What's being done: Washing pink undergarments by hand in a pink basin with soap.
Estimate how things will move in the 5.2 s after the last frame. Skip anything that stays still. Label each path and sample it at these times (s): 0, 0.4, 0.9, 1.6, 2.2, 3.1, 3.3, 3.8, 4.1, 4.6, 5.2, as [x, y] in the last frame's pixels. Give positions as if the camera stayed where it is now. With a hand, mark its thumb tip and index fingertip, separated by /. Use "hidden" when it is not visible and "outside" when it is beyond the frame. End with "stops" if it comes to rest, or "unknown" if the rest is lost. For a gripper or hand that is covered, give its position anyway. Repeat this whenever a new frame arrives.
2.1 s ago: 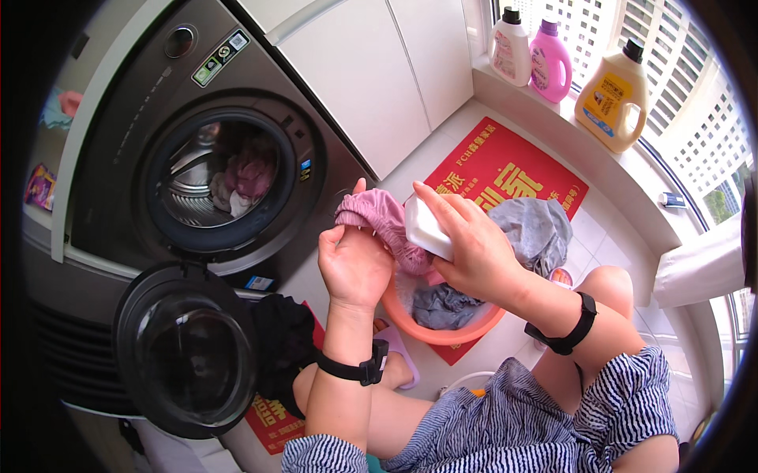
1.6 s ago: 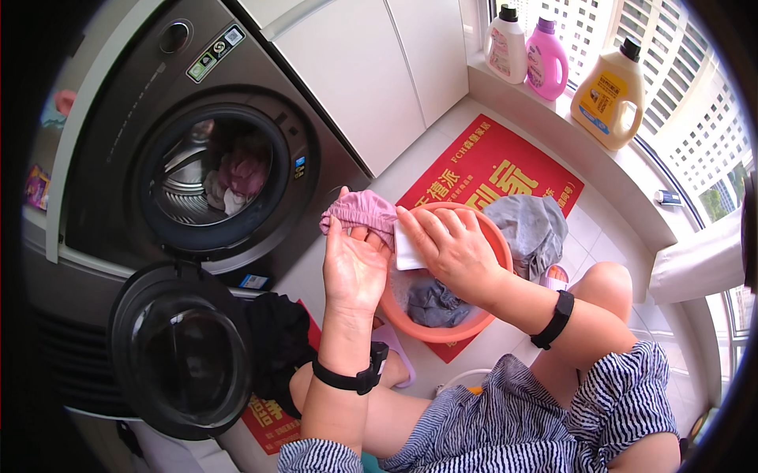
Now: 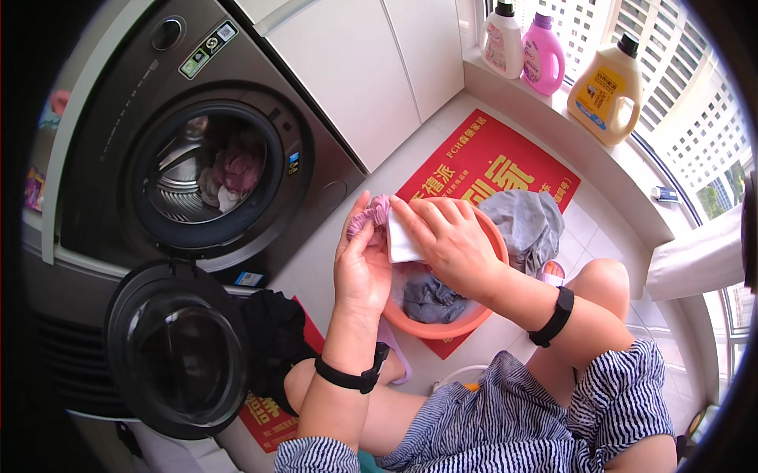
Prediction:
pink underwear: [374, 218] [379, 228] [404, 239] [405, 200] [423, 225] [375, 216] [378, 217] [388, 225] [416, 222] [415, 211] [409, 268]
white soap bar: [404, 236] [402, 225] [408, 207] [398, 239] [471, 149] [399, 238] [409, 225] [417, 208] [457, 174] [407, 244] [416, 231]
left hand: [364, 219]/[371, 195] [367, 216]/[396, 186] [375, 219]/[400, 200] [374, 217]/[395, 198] [384, 226]/[378, 203] [380, 219]/[391, 192] [358, 219]/[371, 193] [372, 215]/[386, 194] [367, 212]/[371, 207] [364, 214]/[401, 208] [404, 260]/[406, 193]
right hand: [425, 249]/[402, 196] [425, 237]/[403, 181] [427, 218]/[410, 167] [417, 243]/[395, 202] [464, 185]/[463, 136] [423, 238]/[398, 194] [430, 234]/[411, 184] [437, 231]/[419, 177] [456, 206]/[438, 185] [394, 265]/[392, 252] [436, 236]/[406, 194]

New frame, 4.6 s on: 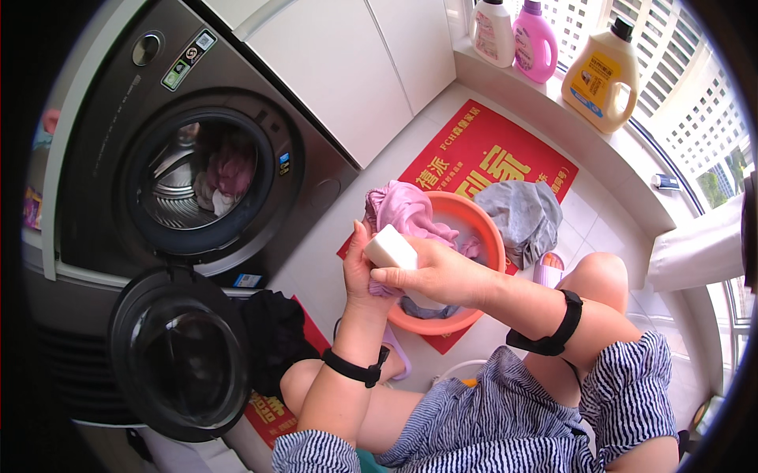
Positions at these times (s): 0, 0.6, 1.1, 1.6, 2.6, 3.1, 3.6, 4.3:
pink underwear: [400, 215] [396, 274] [397, 268] [409, 245] [391, 262] [404, 264] [406, 261] [409, 248]
white soap bar: [392, 251] [401, 237] [430, 230] [473, 166] [410, 228] [410, 218] [416, 205] [447, 161]
left hand: [350, 221]/[387, 212] [390, 267]/[391, 197] [385, 276]/[388, 193] [356, 258]/[372, 214] [372, 255]/[390, 224] [387, 266]/[406, 234] [381, 271]/[402, 245] [365, 234]/[387, 235]
right hand: [378, 274]/[379, 258] [423, 241]/[388, 201] [449, 262]/[405, 229] [472, 173]/[448, 152] [433, 229]/[415, 197] [430, 218]/[420, 187] [445, 213]/[426, 177] [461, 182]/[455, 150]

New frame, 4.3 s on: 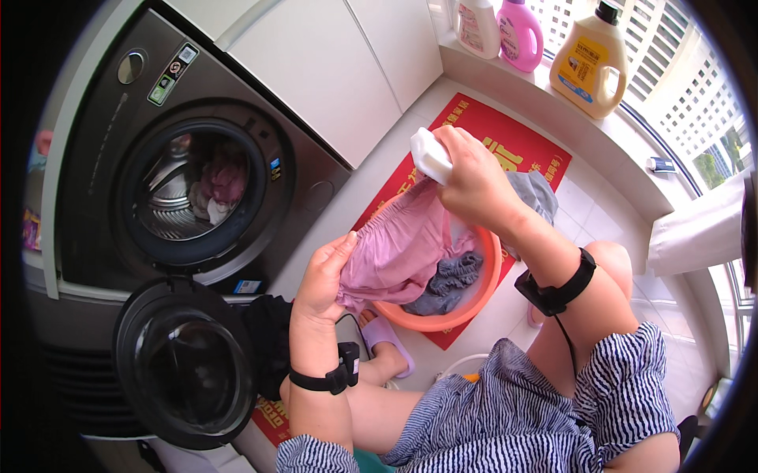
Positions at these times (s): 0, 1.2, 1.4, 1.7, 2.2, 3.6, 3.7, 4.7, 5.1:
pink underwear: [398, 246] [387, 206] [383, 209] [377, 215] [373, 215] [359, 251] [356, 250] [355, 257] [361, 245]
white soap bar: [431, 156] [481, 107] [478, 112] [474, 118] [437, 181] [419, 329] [417, 333] [397, 387] [371, 380]
left hand: [354, 235]/[376, 235] [286, 221]/[290, 217] [283, 219]/[290, 214] [279, 214]/[293, 207] [302, 216]/[323, 202] [293, 242]/[291, 202] [289, 239]/[287, 199] [269, 222]/[299, 189] [271, 228]/[309, 193]
right hand: [447, 177]/[438, 145] [458, 119]/[461, 93] [458, 126]/[457, 99] [455, 133]/[454, 105] [430, 209]/[403, 158] [444, 329]/[419, 307] [442, 330]/[416, 309] [404, 375]/[382, 369] [387, 374]/[358, 358]

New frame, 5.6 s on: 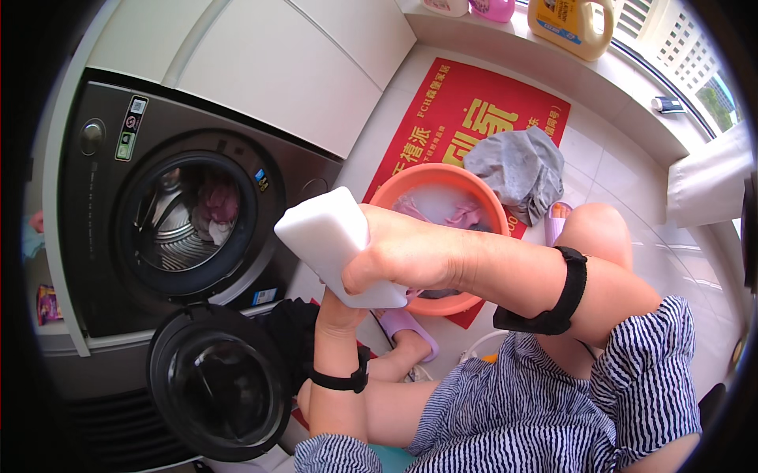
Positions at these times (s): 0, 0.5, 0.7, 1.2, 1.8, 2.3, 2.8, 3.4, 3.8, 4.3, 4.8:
pink underwear: [410, 292] [317, 249] [319, 244] [329, 244] [324, 232] [354, 247] [348, 200] [351, 242] [349, 245] [373, 243] [348, 202]
white soap bar: [338, 245] [350, 256] [349, 268] [348, 259] [358, 277] [343, 208] [343, 268] [480, 148] [524, 172] [492, 182] [492, 182]
left hand: [354, 268]/[353, 227] [293, 247]/[299, 213] [294, 241]/[299, 207] [311, 235]/[324, 209] [295, 228]/[308, 202] [318, 230]/[335, 197] [324, 225]/[350, 200] [302, 220]/[326, 190] [322, 233]/[336, 204] [324, 205]/[364, 186] [291, 209]/[305, 196]
right hand: [352, 285]/[312, 244] [378, 267]/[354, 230] [375, 277]/[351, 239] [371, 259]/[346, 228] [374, 296]/[345, 245] [340, 244]/[345, 156] [360, 290]/[312, 224] [479, 101]/[476, 128] [513, 144]/[541, 143] [342, 204]/[339, 209] [375, 126]/[365, 145]

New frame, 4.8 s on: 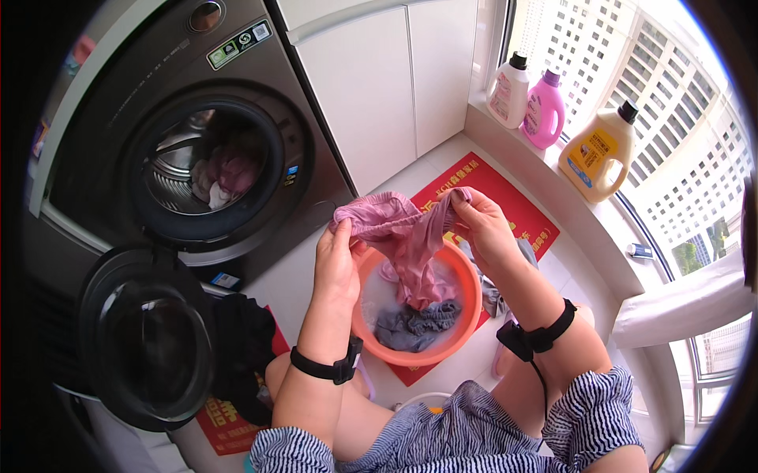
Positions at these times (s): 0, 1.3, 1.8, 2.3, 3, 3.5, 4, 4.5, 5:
pink underwear: [405, 234] [400, 289] [411, 273] [439, 232] [436, 251] [396, 262] [402, 262] [393, 270] [424, 298]
left hand: [350, 215]/[362, 211] [369, 245]/[381, 231] [392, 241]/[396, 225] [332, 254]/[338, 241] [370, 268]/[360, 255] [343, 220]/[356, 222] [386, 233]/[402, 245] [377, 249]/[407, 251] [400, 238]/[429, 247]
right hand: [459, 190]/[442, 199] [434, 199]/[438, 228] [411, 241]/[414, 226] [515, 160]/[511, 155] [479, 177]/[460, 185] [419, 271]/[414, 249] [371, 294]/[385, 290] [368, 286]/[387, 288] [394, 255]/[402, 259]

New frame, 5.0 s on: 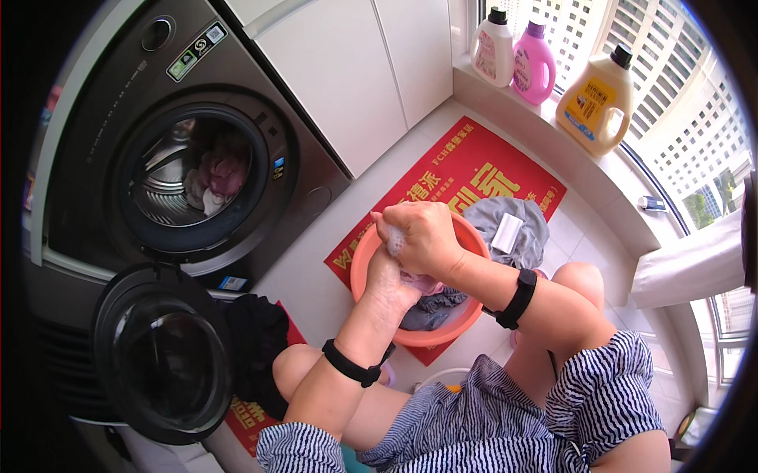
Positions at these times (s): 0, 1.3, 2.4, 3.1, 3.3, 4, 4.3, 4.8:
pink underwear: [415, 279] [368, 253] [405, 249] [368, 245] [402, 281] [386, 224] [385, 245] [381, 267]
left hand: [382, 218]/[413, 224] [346, 207]/[360, 235] [400, 222]/[393, 215] [326, 205]/[345, 215] [345, 205]/[376, 211] [360, 222]/[375, 227] [363, 219]/[393, 214] [360, 226]/[392, 226]
right hand: [374, 239]/[384, 241] [355, 296]/[370, 282] [383, 209]/[375, 205] [353, 290]/[362, 279] [361, 244]/[381, 244] [389, 237]/[369, 212] [366, 302]/[356, 285] [358, 276]/[368, 267]

